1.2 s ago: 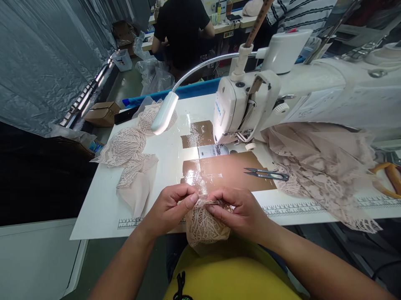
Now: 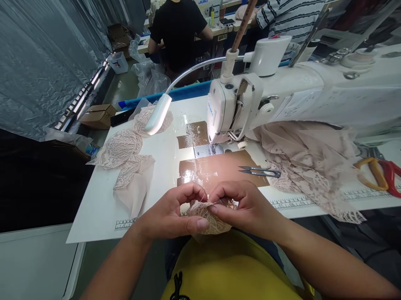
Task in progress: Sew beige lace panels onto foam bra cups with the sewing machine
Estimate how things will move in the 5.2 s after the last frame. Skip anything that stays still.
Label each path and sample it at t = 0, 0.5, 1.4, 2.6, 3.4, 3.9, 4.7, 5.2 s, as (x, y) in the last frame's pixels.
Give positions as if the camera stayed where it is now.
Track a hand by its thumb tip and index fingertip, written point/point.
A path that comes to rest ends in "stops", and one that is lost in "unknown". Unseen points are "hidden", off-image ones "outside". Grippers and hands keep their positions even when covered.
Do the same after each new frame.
beige lace-covered foam bra cup: (209, 219) (223, 221) (198, 161) (197, 156) (195, 159) (193, 157) (175, 180) (175, 179)
beige lace-covered foam bra cup: (133, 183) (133, 183) (133, 183) (133, 183) (133, 183) (133, 183) (117, 198) (222, 234)
left hand: (207, 222)/(204, 206) (216, 200)/(212, 207) (225, 173)/(218, 177) (209, 181)/(210, 184) (207, 158)/(214, 153) (208, 160)/(211, 149) (102, 218)/(109, 209) (184, 189)/(185, 178)
right hand: (211, 206)/(210, 209) (216, 202)/(221, 203) (230, 168)/(224, 172) (227, 159)/(214, 158) (229, 162)/(216, 159) (227, 162)/(215, 159) (214, 185)/(205, 166) (223, 218)/(204, 204)

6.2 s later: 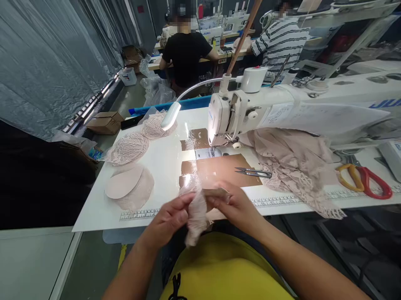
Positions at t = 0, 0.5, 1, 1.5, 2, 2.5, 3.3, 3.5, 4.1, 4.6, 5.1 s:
beige lace-covered foam bra cup: (197, 212) (201, 222) (194, 217) (207, 211) (206, 213) (208, 213) (202, 191) (171, 160) (199, 162) (196, 159) (195, 157)
left hand: (183, 212)/(196, 193) (191, 222)/(200, 209) (176, 194)/(189, 193) (180, 217)/(176, 192) (203, 217)/(205, 214) (203, 200)/(207, 204) (189, 171)/(186, 180) (177, 154)/(174, 158) (216, 166)/(214, 174) (211, 160)/(216, 157) (210, 158)/(213, 156)
right hand: (210, 197)/(215, 201) (211, 205)/(214, 200) (205, 212)/(208, 216) (208, 205)/(209, 204) (207, 201)/(213, 209) (207, 196)/(209, 198) (221, 172)/(220, 175) (235, 163)/(233, 165) (219, 170)/(216, 172) (222, 162)/(216, 163) (225, 163)/(215, 160)

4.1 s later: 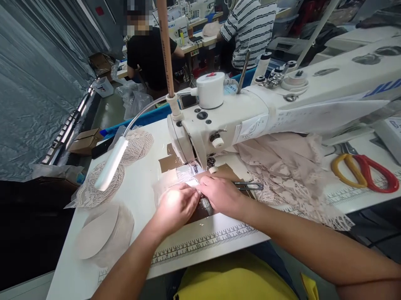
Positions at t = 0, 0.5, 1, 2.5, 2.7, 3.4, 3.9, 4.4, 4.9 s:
beige lace-covered foam bra cup: (180, 187) (177, 182) (176, 180) (187, 216) (188, 215) (192, 212) (188, 205) (179, 197) (177, 199)
left hand: (197, 194)/(197, 202) (192, 184)/(198, 176) (191, 180)/(195, 174) (176, 182)/(168, 180) (166, 176)/(165, 175) (196, 193)/(199, 179) (190, 190)/(197, 174) (194, 200)/(195, 195) (193, 199)/(192, 204)
right hand: (205, 191)/(202, 193) (206, 182)/(201, 182) (209, 182)/(200, 178) (204, 191)/(197, 192) (205, 190)/(197, 192) (209, 183)/(199, 180) (207, 182)/(199, 180) (209, 181)/(203, 182) (216, 204)/(208, 203)

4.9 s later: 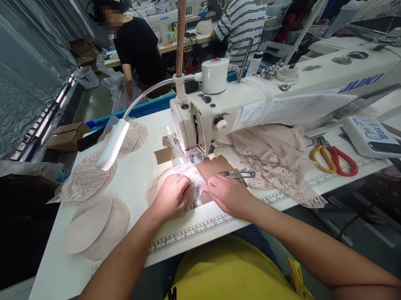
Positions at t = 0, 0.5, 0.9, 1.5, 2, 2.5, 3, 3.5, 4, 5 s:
beige lace-covered foam bra cup: (175, 187) (176, 186) (176, 186) (175, 188) (175, 187) (172, 181) (170, 174) (167, 167) (165, 167) (177, 187)
left hand: (191, 187)/(191, 192) (198, 193)/(202, 186) (199, 194)/(205, 189) (193, 181)/(198, 175) (192, 181)/(196, 173) (184, 179)/(196, 171) (182, 174)/(192, 164) (185, 173)/(194, 167) (183, 169)/(192, 162) (189, 175)/(193, 169)
right hand: (213, 191)/(205, 191) (215, 193)/(206, 192) (215, 192)/(207, 192) (216, 188)/(206, 186) (218, 188)/(208, 189) (212, 182)/(204, 184) (208, 175)/(200, 176) (205, 172)/(198, 171) (205, 171)/(195, 168) (203, 168)/(197, 167)

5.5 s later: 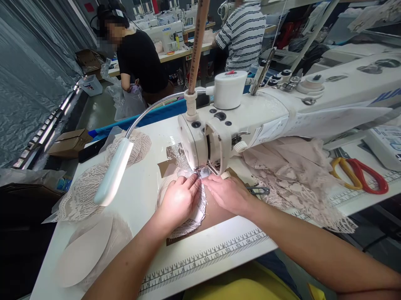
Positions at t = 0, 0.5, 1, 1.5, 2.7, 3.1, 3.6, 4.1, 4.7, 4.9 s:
beige lace-covered foam bra cup: (183, 204) (181, 203) (181, 204) (182, 204) (183, 197) (183, 196) (181, 190) (179, 188) (178, 187) (178, 184)
left hand: (198, 191)/(201, 181) (164, 187)/(158, 196) (182, 194)/(181, 187) (183, 194)/(185, 184) (184, 189)/(185, 182) (183, 188)/(183, 181) (179, 183)/(177, 173) (178, 183)/(176, 173) (177, 194)/(173, 194) (168, 207)/(155, 218)
right hand: (210, 186)/(204, 185) (206, 215)/(205, 213) (207, 207)/(208, 208) (214, 189)/(208, 191) (212, 189)/(206, 191) (212, 189)/(206, 189) (213, 189)/(206, 190) (213, 188)/(204, 186) stops

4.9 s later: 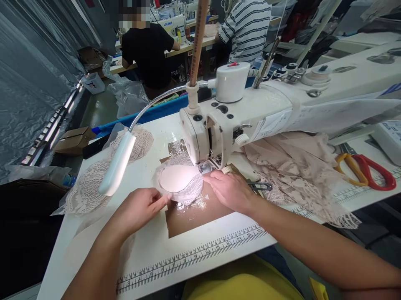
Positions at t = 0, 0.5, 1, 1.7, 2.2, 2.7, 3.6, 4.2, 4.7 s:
beige lace-covered foam bra cup: (179, 179) (176, 176) (178, 177) (177, 180) (175, 179) (177, 178) (173, 175) (172, 174) (168, 168)
left hand: (169, 201)/(157, 211) (196, 189)/(204, 187) (195, 187)/(202, 180) (198, 194)/(203, 185) (199, 193)/(203, 189) (199, 190)/(204, 182) (199, 190)/(205, 184) (199, 189)/(202, 179) (192, 178)/(194, 168)
right hand: (213, 181)/(206, 181) (213, 186)/(203, 183) (214, 184)/(205, 183) (214, 181)/(206, 180) (214, 187)/(204, 187) (215, 187)/(207, 189) (215, 187)/(206, 188) (214, 184)/(204, 181) (214, 181)/(204, 179)

